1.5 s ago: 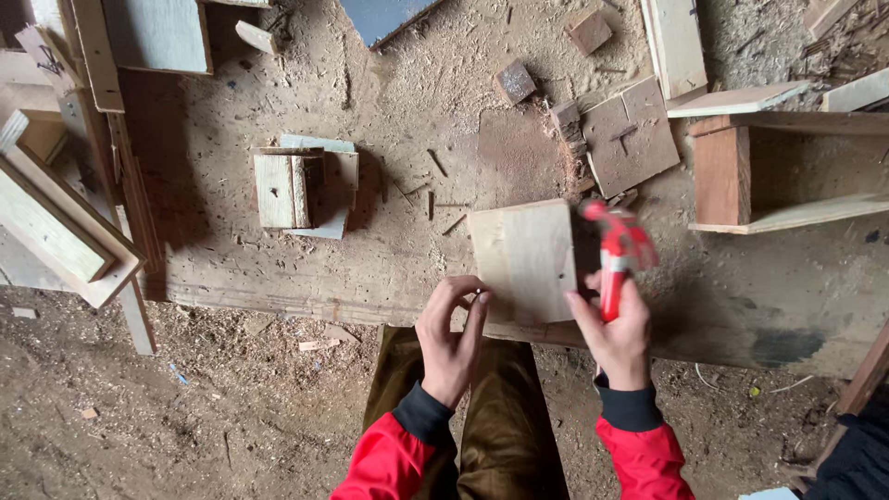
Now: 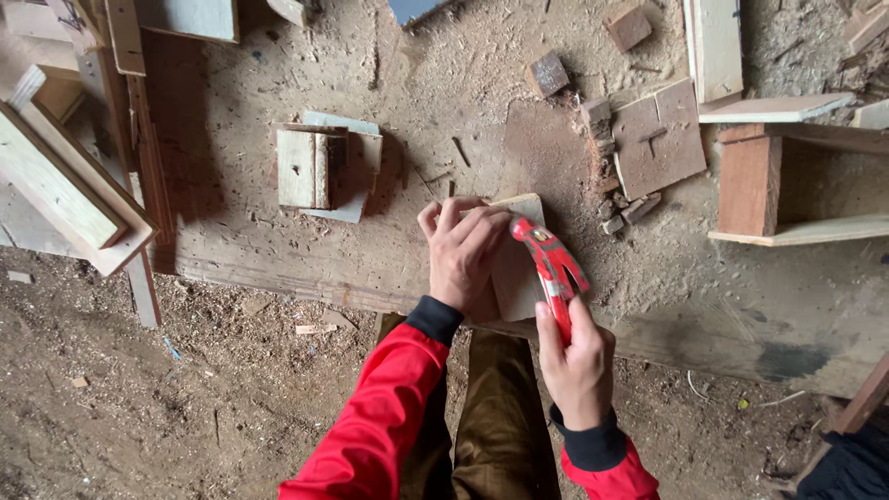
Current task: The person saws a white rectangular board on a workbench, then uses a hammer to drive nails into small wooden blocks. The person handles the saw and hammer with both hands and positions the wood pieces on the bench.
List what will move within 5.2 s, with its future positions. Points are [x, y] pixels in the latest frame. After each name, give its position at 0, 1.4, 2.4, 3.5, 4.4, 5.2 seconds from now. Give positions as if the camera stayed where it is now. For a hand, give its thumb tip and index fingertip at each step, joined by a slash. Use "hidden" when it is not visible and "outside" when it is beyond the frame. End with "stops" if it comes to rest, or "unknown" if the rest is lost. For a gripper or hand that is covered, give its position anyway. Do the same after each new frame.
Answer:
red claw hammer: [551, 271] [559, 290] [535, 273] [658, 434] [542, 274] [542, 271]
left hand: [507, 234]/[511, 216] [507, 241]/[511, 218] [510, 238]/[511, 217] [510, 233]/[508, 216] [511, 236]/[504, 221] [485, 233]/[494, 213]
right hand: [544, 309]/[555, 315] [540, 325]/[545, 327] [527, 317]/[537, 332] [578, 380]/[571, 389] [525, 311]/[537, 335] [528, 314]/[539, 335]

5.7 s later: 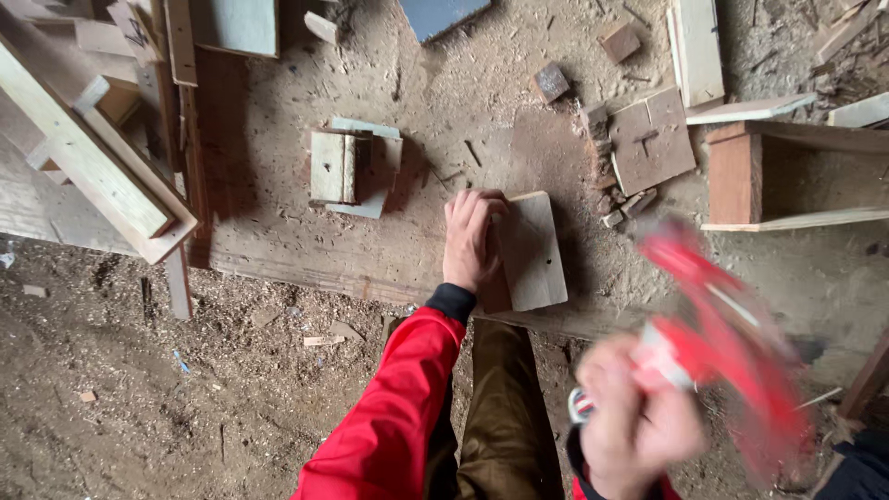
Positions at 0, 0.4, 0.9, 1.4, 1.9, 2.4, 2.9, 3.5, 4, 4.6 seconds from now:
red claw hammer: [702, 340] [556, 273] [601, 265] [605, 287] [605, 297] [605, 295] [551, 280] [610, 305] [562, 277] [558, 273]
small metal nail: [468, 185] [468, 185] [468, 185] [491, 191] [513, 198] hidden hidden [540, 223] hidden hidden
left hand: [497, 224]/[503, 207] [494, 233]/[498, 203] [444, 225]/[455, 208] [469, 192]/[454, 187] [492, 212]/[491, 200] [529, 238]/[531, 228] [526, 238]/[528, 223] stops
right hand: [613, 352]/[612, 359] [538, 315]/[544, 337] [583, 302]/[586, 322] [586, 321]/[587, 342] [583, 332]/[582, 349] [586, 331]/[587, 347] [549, 314]/[558, 324] [586, 327]/[590, 315] [559, 313]/[570, 328] [553, 310]/[564, 323]

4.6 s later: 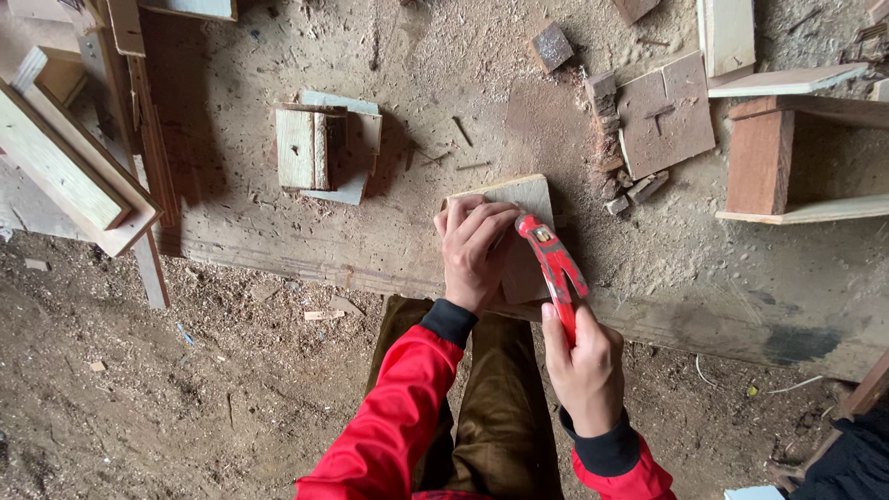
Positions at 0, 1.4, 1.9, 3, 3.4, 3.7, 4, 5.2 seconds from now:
red claw hammer: [553, 267] [583, 267] [567, 247] [564, 243] [563, 244] [563, 243] stops
right hand: [545, 308]/[558, 320] [561, 304]/[560, 325] [545, 288]/[542, 316] [542, 279]/[537, 304] stops

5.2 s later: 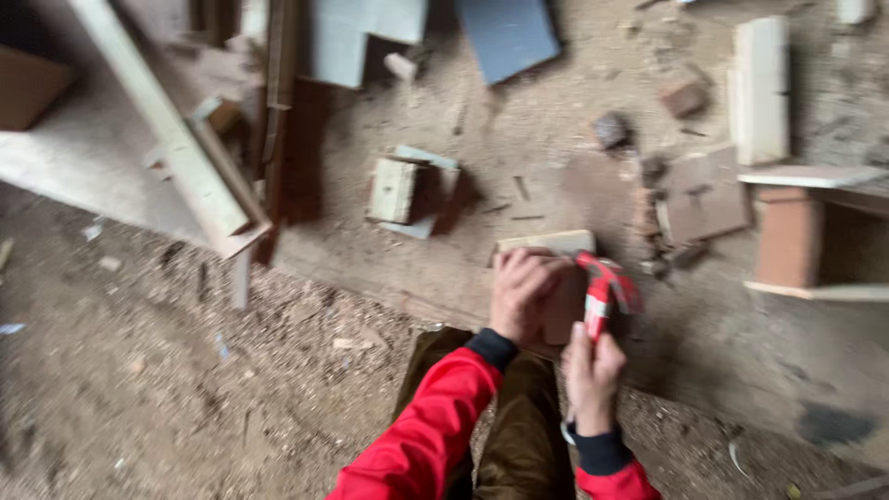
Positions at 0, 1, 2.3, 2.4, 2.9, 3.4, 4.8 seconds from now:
red claw hammer: [600, 289] [588, 307] [610, 307] [601, 310] [584, 311] [591, 315] [595, 326]
right hand: [578, 326]/[575, 349] [579, 346]/[588, 368] [588, 342]/[588, 365] [584, 346]/[586, 366] [571, 347]/[576, 365] [578, 349]/[581, 364] [588, 369]/[594, 381]

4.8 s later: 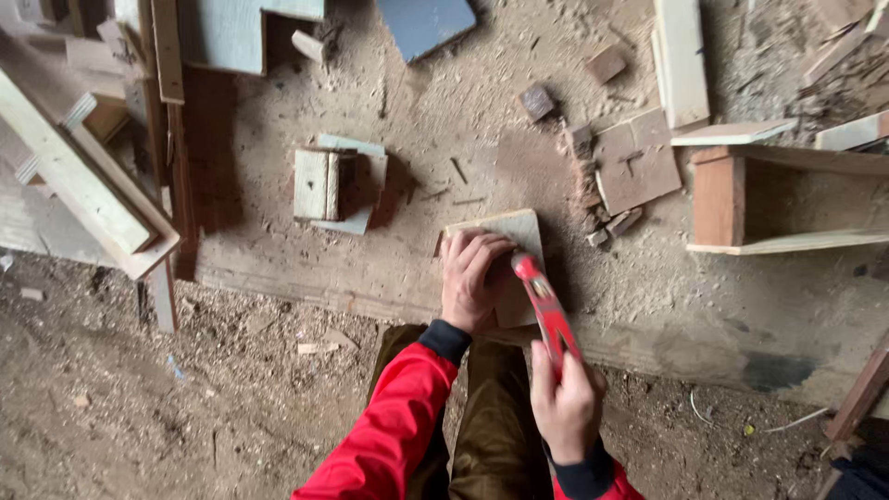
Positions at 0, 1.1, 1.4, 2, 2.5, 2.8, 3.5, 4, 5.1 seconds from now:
red claw hammer: [546, 306] [535, 303] [639, 481] [509, 452] [513, 399] [582, 282] [643, 298] [548, 299] [591, 288]
left hand: [511, 272]/[513, 245] [519, 298]/[481, 213] [516, 301]/[478, 215] [515, 297]/[480, 212] [516, 298]/[470, 212] stops
right hand: [542, 350]/[550, 361] [529, 337]/[535, 338] [598, 436]/[582, 421] [524, 419]/[540, 411] [556, 392]/[567, 381] [569, 320]/[572, 334] [603, 331]/[597, 337] [551, 339]/[565, 357] [597, 336]/[606, 346]

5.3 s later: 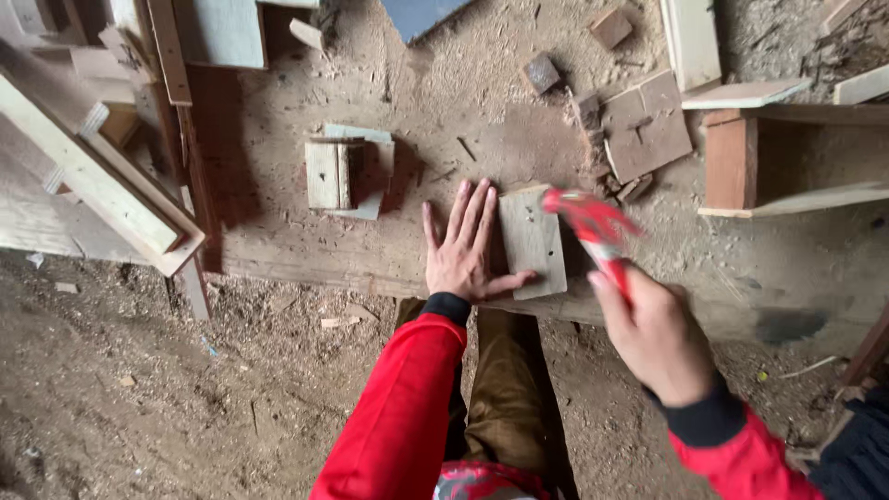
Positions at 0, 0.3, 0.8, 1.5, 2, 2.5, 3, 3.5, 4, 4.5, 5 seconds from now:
red claw hammer: [596, 236] [602, 210] [573, 222] [641, 225] [655, 237] [586, 279] [556, 294] [644, 314] [694, 268] [805, 225] [863, 224]
left hand: [529, 279]/[482, 188] [531, 274]/[483, 183] [527, 272]/[478, 179] [528, 275]/[482, 185] [532, 272]/[486, 184] [534, 275]/[490, 187] [535, 261]/[491, 177] [523, 255]/[488, 183] [524, 194]/[510, 134] outside [796, 61]/[805, 46]
right hand: [595, 279]/[605, 293] [613, 261]/[626, 276] [594, 259]/[617, 268] [640, 277]/[634, 261] [642, 289]/[641, 297] [601, 316]/[604, 301] [579, 319]/[591, 306] [640, 345]/[646, 347] [686, 284]/[687, 302] [781, 239]/[781, 241] [843, 236]/[844, 231]

